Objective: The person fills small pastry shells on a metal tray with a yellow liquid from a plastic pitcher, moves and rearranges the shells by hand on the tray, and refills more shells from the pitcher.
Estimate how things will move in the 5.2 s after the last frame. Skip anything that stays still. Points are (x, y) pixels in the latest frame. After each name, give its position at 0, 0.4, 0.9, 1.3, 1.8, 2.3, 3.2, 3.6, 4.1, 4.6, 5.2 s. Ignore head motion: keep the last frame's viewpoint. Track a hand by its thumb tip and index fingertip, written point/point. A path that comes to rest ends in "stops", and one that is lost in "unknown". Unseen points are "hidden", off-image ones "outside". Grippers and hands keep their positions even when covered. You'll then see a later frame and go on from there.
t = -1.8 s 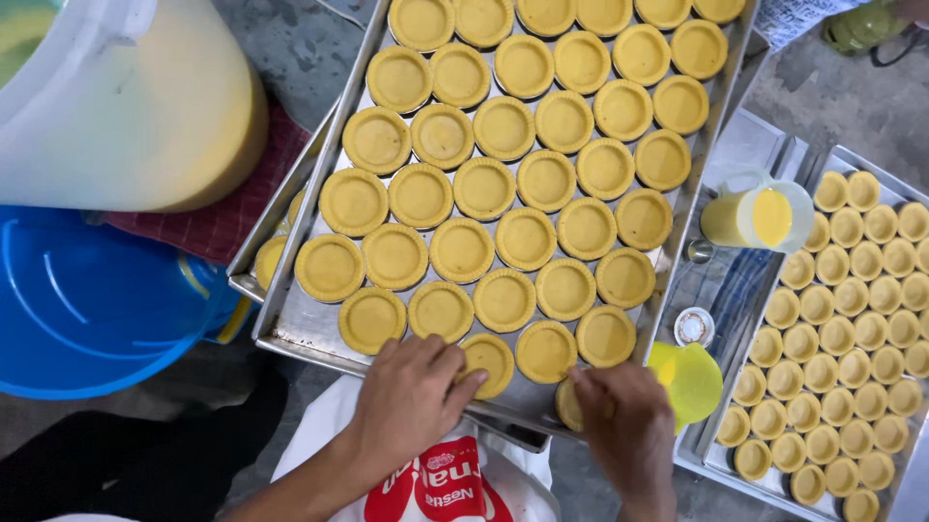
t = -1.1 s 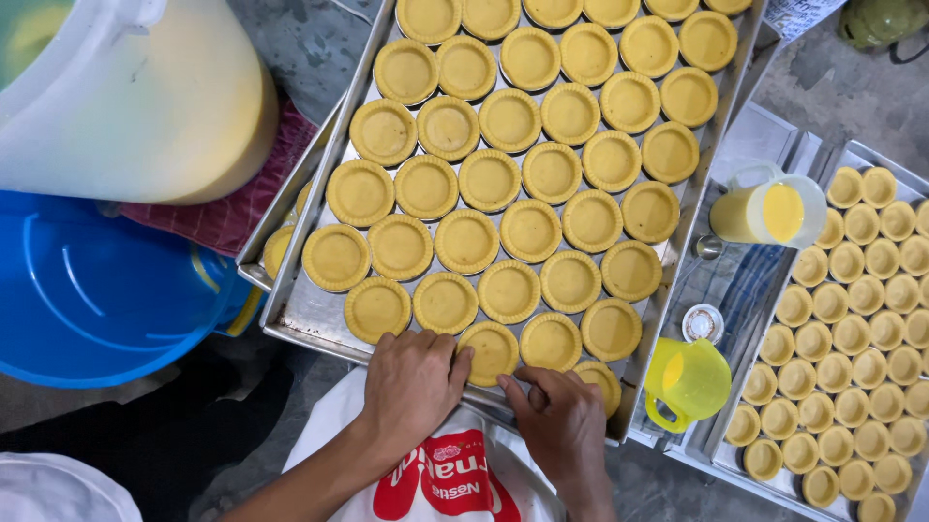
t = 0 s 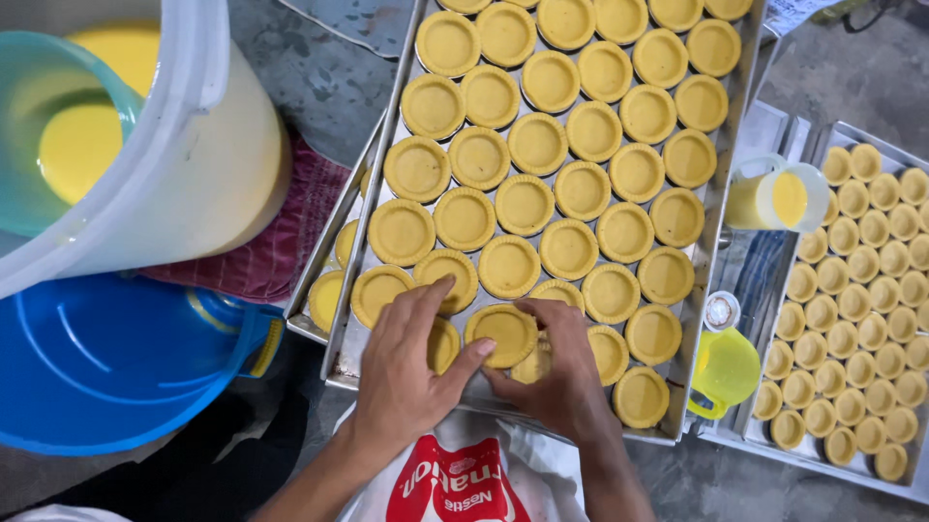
yellow pastry shell in a tin: (501, 335) (534, 330) (624, 372) (586, 342) (520, 352) (491, 326) stops
left hand: (491, 347)/(459, 288) (541, 338)/(521, 279) (635, 377)/(631, 312) (620, 357)/(603, 284) (537, 350)/(529, 297) (457, 313)/(451, 303) (515, 383)/(485, 393) (530, 367)/(507, 372) (563, 354)/(557, 322) (600, 337)/(600, 301) (599, 317)/(587, 272)
right hand: (489, 367)/(517, 308) (587, 329)/(608, 283) (768, 359)/(705, 242) (693, 328)/(623, 255) (565, 346)/(535, 285) (487, 325)/(505, 294) (563, 393)/(577, 392) (570, 394)/(595, 369) (580, 388)/(625, 327) (600, 342)/(614, 299) (656, 307)/(692, 251)

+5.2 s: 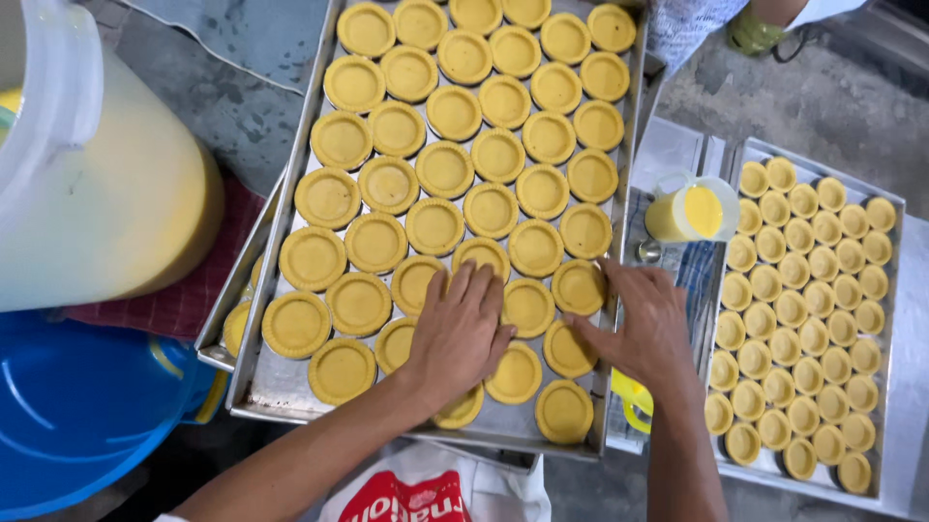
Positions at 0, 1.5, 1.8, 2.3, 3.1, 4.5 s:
left hand: (515, 331)/(504, 288) (554, 285)/(535, 247) (545, 267)/(506, 221) (527, 281)/(504, 226) (296, 365)/(297, 310) (300, 348)/(299, 297)
right hand: (571, 318)/(599, 263) (571, 257)/(603, 195) (549, 230)/(550, 199) (498, 189)/(504, 172) (309, 399)/(366, 340) (333, 349)/(345, 311)

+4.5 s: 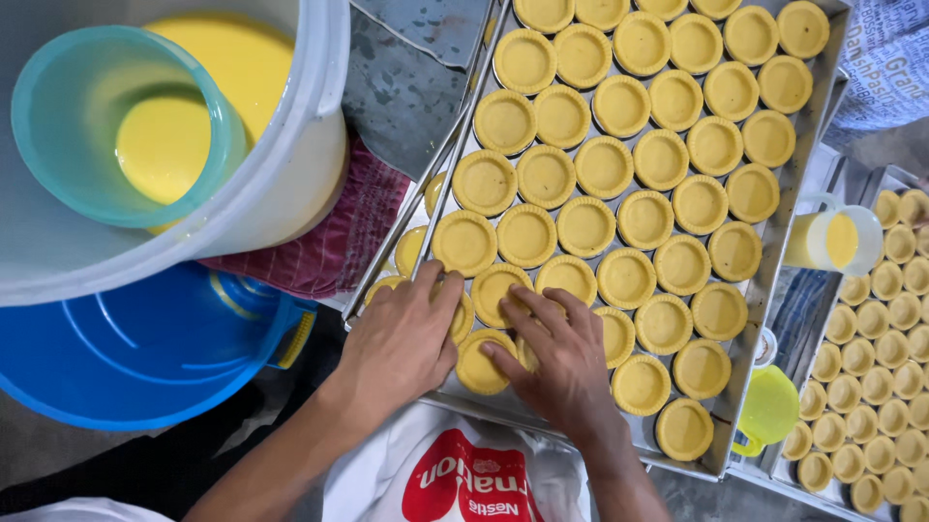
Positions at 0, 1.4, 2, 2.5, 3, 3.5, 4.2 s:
left hand: (448, 336)/(454, 285) (461, 284)/(472, 225) (458, 282)/(471, 218) (516, 287)/(525, 252) (489, 227)/(499, 140) (501, 225)/(510, 131) (503, 229)/(494, 147)
right hand: (485, 343)/(504, 307) (513, 279)/(530, 274) (539, 231)/(545, 225) (521, 287)/(527, 252) (576, 261)/(585, 233) (623, 269)/(628, 247) (615, 263)/(624, 243)

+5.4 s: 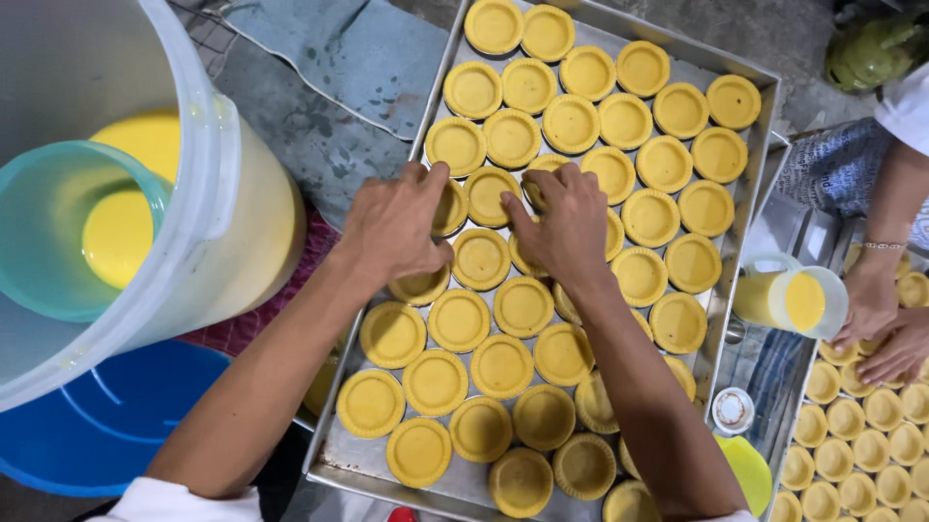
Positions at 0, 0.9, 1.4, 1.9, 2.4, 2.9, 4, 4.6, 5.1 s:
left hand: (445, 253)/(439, 184) (445, 246)/(442, 184) (453, 238)/(441, 187) (462, 195)/(455, 165) (462, 188)/(472, 123) (467, 183)/(463, 120) (476, 126)/(466, 111) (480, 134)/(496, 71) (496, 138)/(477, 83)
right hand: (505, 197)/(527, 180) (482, 213)/(491, 200) (478, 229)/(481, 207) (502, 169)/(510, 152) (551, 188)/(544, 172) (526, 181)/(528, 158) (519, 111)/(526, 85) (523, 116)/(514, 97) (525, 109)/(521, 91)

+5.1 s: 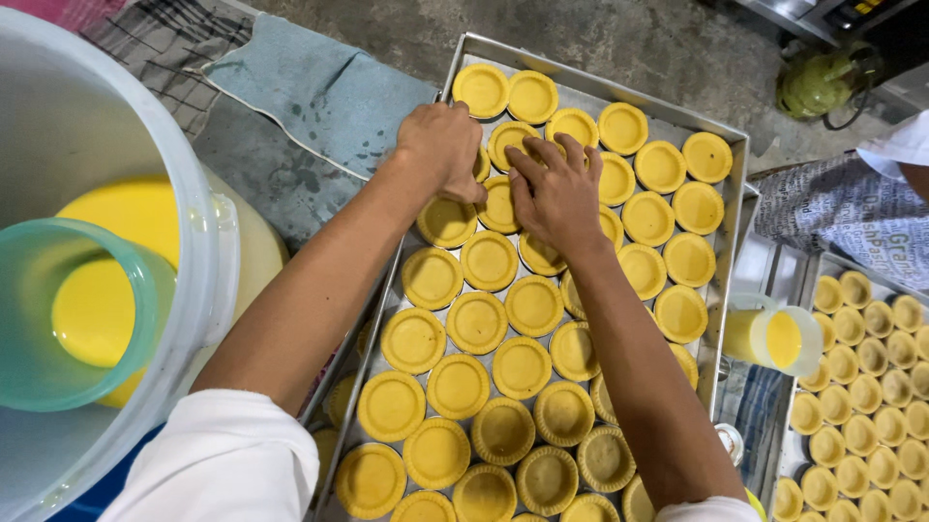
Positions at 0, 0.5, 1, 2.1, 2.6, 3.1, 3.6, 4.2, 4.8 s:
left hand: (486, 197)/(464, 143) (502, 132)/(511, 67) (494, 137)/(499, 69) (529, 136)/(514, 115) (543, 150)/(558, 133) (558, 170)/(559, 159) (599, 164)/(612, 137) (655, 207)/(663, 183) (677, 268)/(667, 230)
right hand: (514, 172)/(509, 154) (555, 95)/(571, 92) (550, 95)/(561, 99) (577, 120)/(579, 105) (578, 170)/(573, 155) (576, 218)/(576, 205) (639, 131)/(643, 128) (712, 223)/(714, 214) (667, 225)/(711, 177)

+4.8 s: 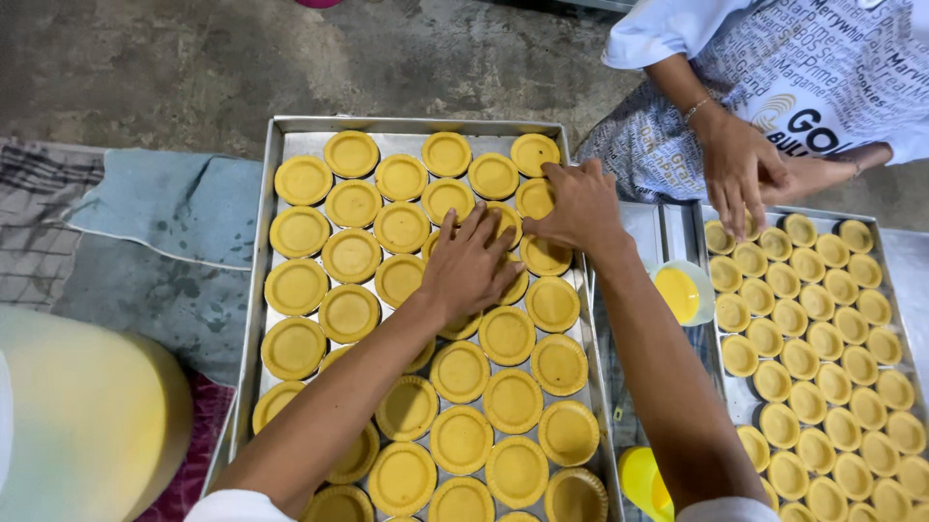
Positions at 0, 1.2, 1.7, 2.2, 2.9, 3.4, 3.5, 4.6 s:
left hand: (522, 265)/(510, 233) (525, 229)/(513, 197) (500, 338)/(493, 285) (370, 403)/(363, 340) (260, 464)/(241, 406) (462, 476)/(459, 410) (497, 474)/(488, 412) (532, 383)/(523, 339)
right hand: (515, 227)/(542, 172) (549, 162)/(540, 148) (540, 159)/(542, 153) (591, 146)/(591, 152) (611, 360)/(610, 360) (613, 352)/(635, 369) (568, 383)/(581, 350) (546, 398)/(565, 337)

